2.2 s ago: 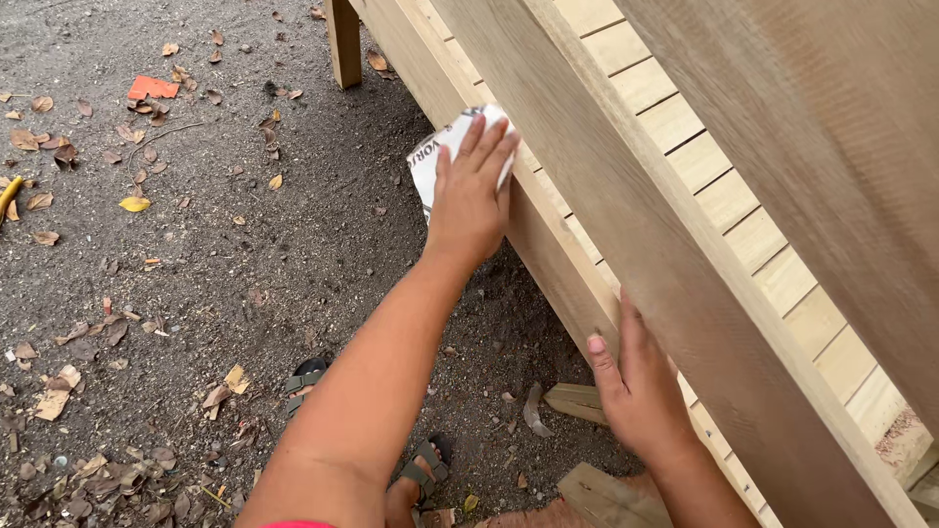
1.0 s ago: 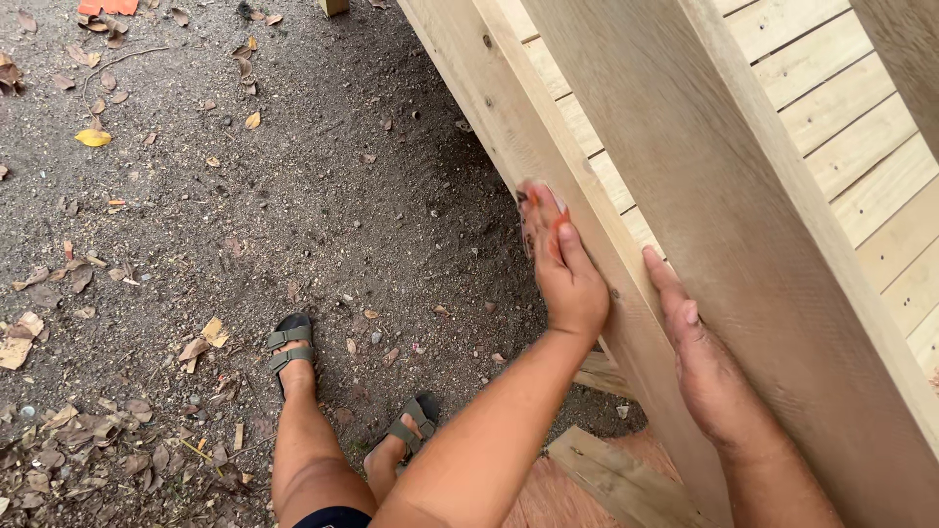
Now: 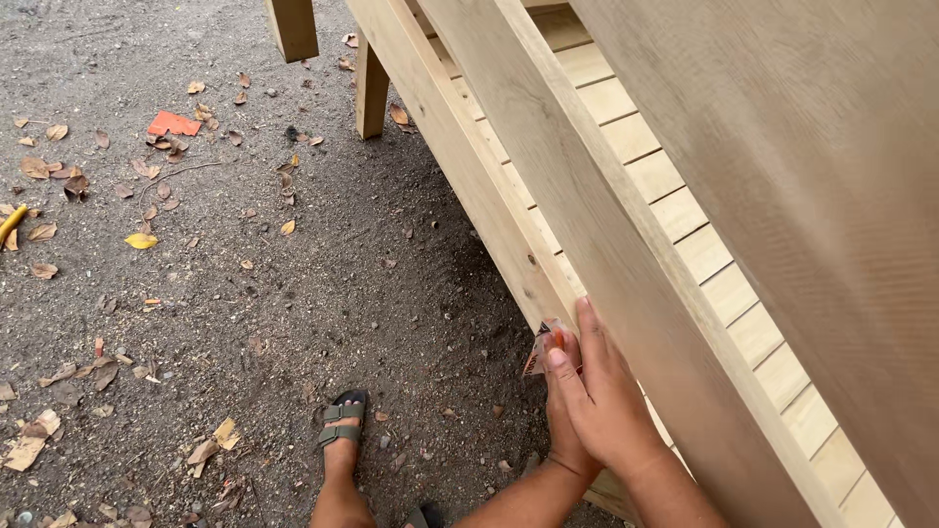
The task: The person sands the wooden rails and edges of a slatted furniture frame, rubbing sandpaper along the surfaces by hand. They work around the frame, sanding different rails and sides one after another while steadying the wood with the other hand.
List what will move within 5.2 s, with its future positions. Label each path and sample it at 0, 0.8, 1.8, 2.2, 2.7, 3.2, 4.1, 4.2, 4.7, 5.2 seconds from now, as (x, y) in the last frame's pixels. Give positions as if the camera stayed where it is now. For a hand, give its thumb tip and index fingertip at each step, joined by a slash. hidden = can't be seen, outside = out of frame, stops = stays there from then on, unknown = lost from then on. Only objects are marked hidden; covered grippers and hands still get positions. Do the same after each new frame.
orange sandpaper sheet with white printed back: (546, 348) (461, 217) (396, 79) (500, 270) (459, 196) (453, 187) (463, 195) (473, 208) (468, 200) (452, 172)
left hand: (567, 350)/(551, 315) (515, 215)/(503, 179) (398, 65)/(388, 48) (503, 263)/(492, 243) (458, 192)/(466, 183) (452, 188)/(456, 182) (468, 198)/(459, 181) (477, 212)/(470, 192) (473, 200)/(464, 179) (452, 162)/(445, 142)
right hand: (556, 352)/(588, 302) (467, 143)/(487, 127) (486, 186)/(513, 151) (526, 243)/(553, 205) (522, 228)/(546, 196) (519, 223)/(544, 191) (519, 224)/(542, 193) (517, 225)/(544, 194) stops

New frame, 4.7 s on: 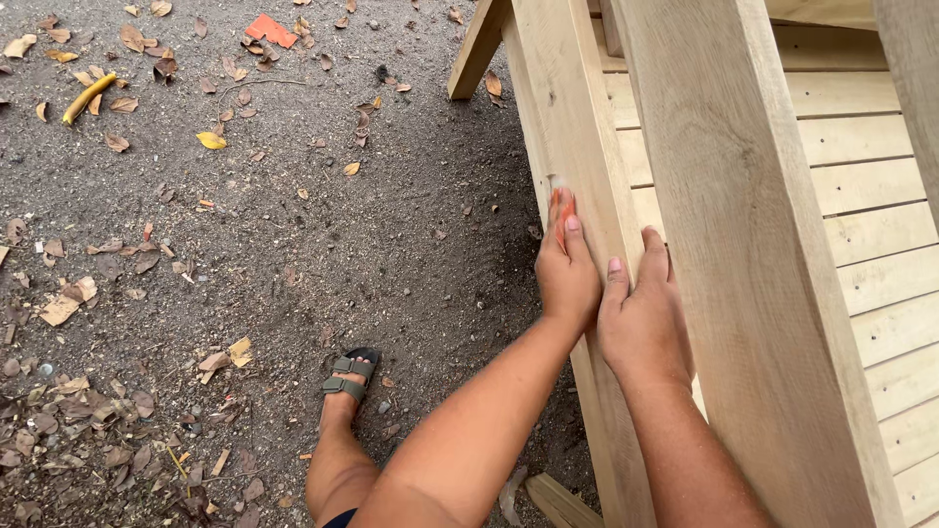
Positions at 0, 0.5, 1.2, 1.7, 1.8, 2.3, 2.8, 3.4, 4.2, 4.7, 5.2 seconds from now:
orange sandpaper sheet with white printed back: (563, 213) (558, 179) (547, 20) outside outside outside outside outside outside outside outside
left hand: (570, 216)/(566, 187) (565, 168)/(560, 143) (586, 33)/outside outside outside outside outside outside outside outside outside
right hand: (617, 262)/(655, 231) (606, 260)/(644, 233) (521, 80)/(581, 35) outside outside outside outside outside outside outside outside

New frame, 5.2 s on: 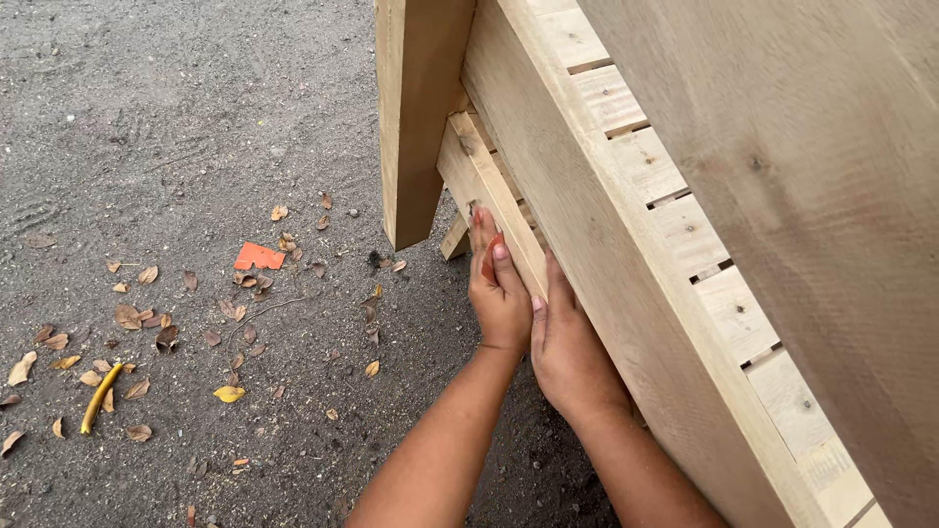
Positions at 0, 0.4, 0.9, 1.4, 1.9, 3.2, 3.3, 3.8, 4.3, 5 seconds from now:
orange sandpaper sheet with white printed back: (487, 246) (504, 297) (503, 285) (498, 287) (479, 249) (514, 305) (472, 231) (495, 287) (531, 365) (509, 351)
left hand: (496, 243)/(483, 207) (535, 304)/(519, 264) (542, 304)/(535, 263) (534, 301)/(517, 261) (497, 260)/(489, 226) (529, 314)/(508, 283) (481, 232)/(475, 208) (531, 292)/(515, 251) (587, 367)/(583, 329) (582, 380)/(596, 328)
right hand: (535, 294)/(557, 242) (530, 291)/(556, 239) (506, 304)/(552, 243) (501, 308)/(554, 245) (503, 307)/(558, 251) (493, 316)/(562, 250) (491, 319)/(563, 249) (487, 323)/(561, 249) (520, 311)/(564, 252) (590, 499)/(649, 426)

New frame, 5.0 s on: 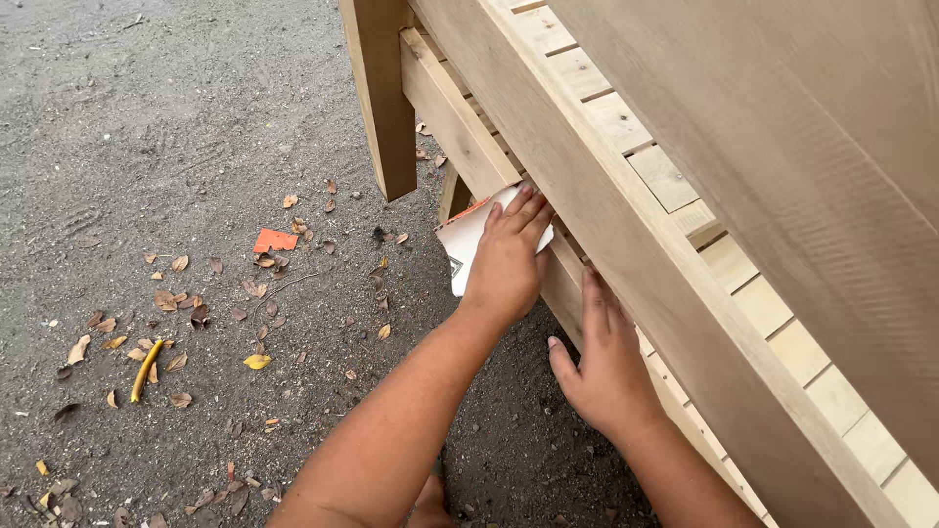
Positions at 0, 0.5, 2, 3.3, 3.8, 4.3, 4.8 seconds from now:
orange sandpaper sheet with white printed back: (477, 235) (599, 363) (609, 521) (527, 332) (612, 465) (487, 282) (489, 286)
left hand: (542, 253)/(548, 204) (647, 430)/(684, 401) (545, 323)/(606, 340) (533, 271)/(549, 277) (531, 271)/(535, 272) stops
right hand: (553, 341)/(594, 269) (641, 493)/(715, 433) (572, 515)/outside (531, 309)/(555, 319) (610, 436)/(633, 414) (496, 269)/(521, 284) (500, 278)/(526, 290)

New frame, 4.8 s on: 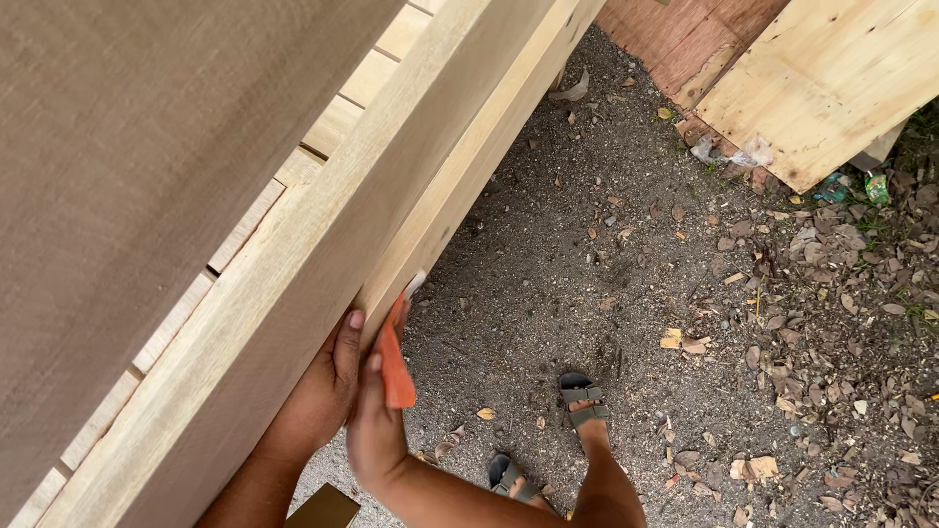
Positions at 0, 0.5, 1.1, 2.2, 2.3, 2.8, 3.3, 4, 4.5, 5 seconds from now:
orange sandpaper sheet with white printed back: (398, 349) (522, 147) (484, 196) (567, 46) (605, 1) (461, 227) (524, 122) (534, 112) (432, 301) (584, 54)
left hand: (361, 318)/(358, 310) (360, 320)/(355, 318) (357, 323)/(355, 317) (460, 259)/(430, 188) (481, 229)/(451, 162) (456, 177)/(434, 155) (476, 142)/(456, 114) (477, 152)/(454, 118) (466, 176)/(442, 143) (482, 200)/(446, 153)
right hand: (385, 343)/(380, 307) (501, 153)/(469, 142) (466, 193)/(446, 177) (554, 29)/(572, 5) outside (427, 218)/(402, 202) (505, 130)/(484, 116) (517, 114)/(514, 96) (447, 235)/(451, 205) (576, 38)/(556, 32)

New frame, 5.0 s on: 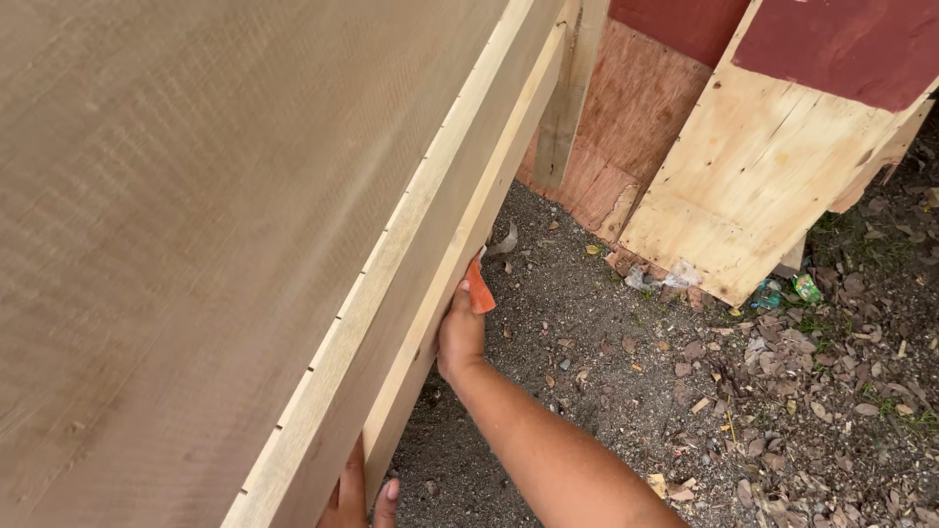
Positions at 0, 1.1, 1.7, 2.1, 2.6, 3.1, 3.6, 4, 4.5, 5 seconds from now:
orange sandpaper sheet with white printed back: (478, 283) (444, 347) (469, 291) (518, 184) (427, 453) (477, 287) (475, 276) (543, 112) (513, 188) (510, 215)
left hand: (397, 461)/(355, 416) (431, 347)/(413, 318) (439, 348)/(417, 312) (447, 350)/(421, 314) (429, 330)/(421, 303) (434, 324)/(425, 294) (416, 355)/(409, 318) (474, 287)/(445, 245) (500, 203)/(477, 191) (498, 210)/(472, 206)
right hand: (466, 277)/(451, 264) (423, 344)/(435, 306) (449, 294)/(456, 257) (501, 178)/(489, 167) (399, 401)/(407, 363) (464, 277)/(450, 261) (463, 264)/(469, 237) (531, 100)/(529, 90) (507, 168)/(502, 152) (501, 195)/(491, 187)

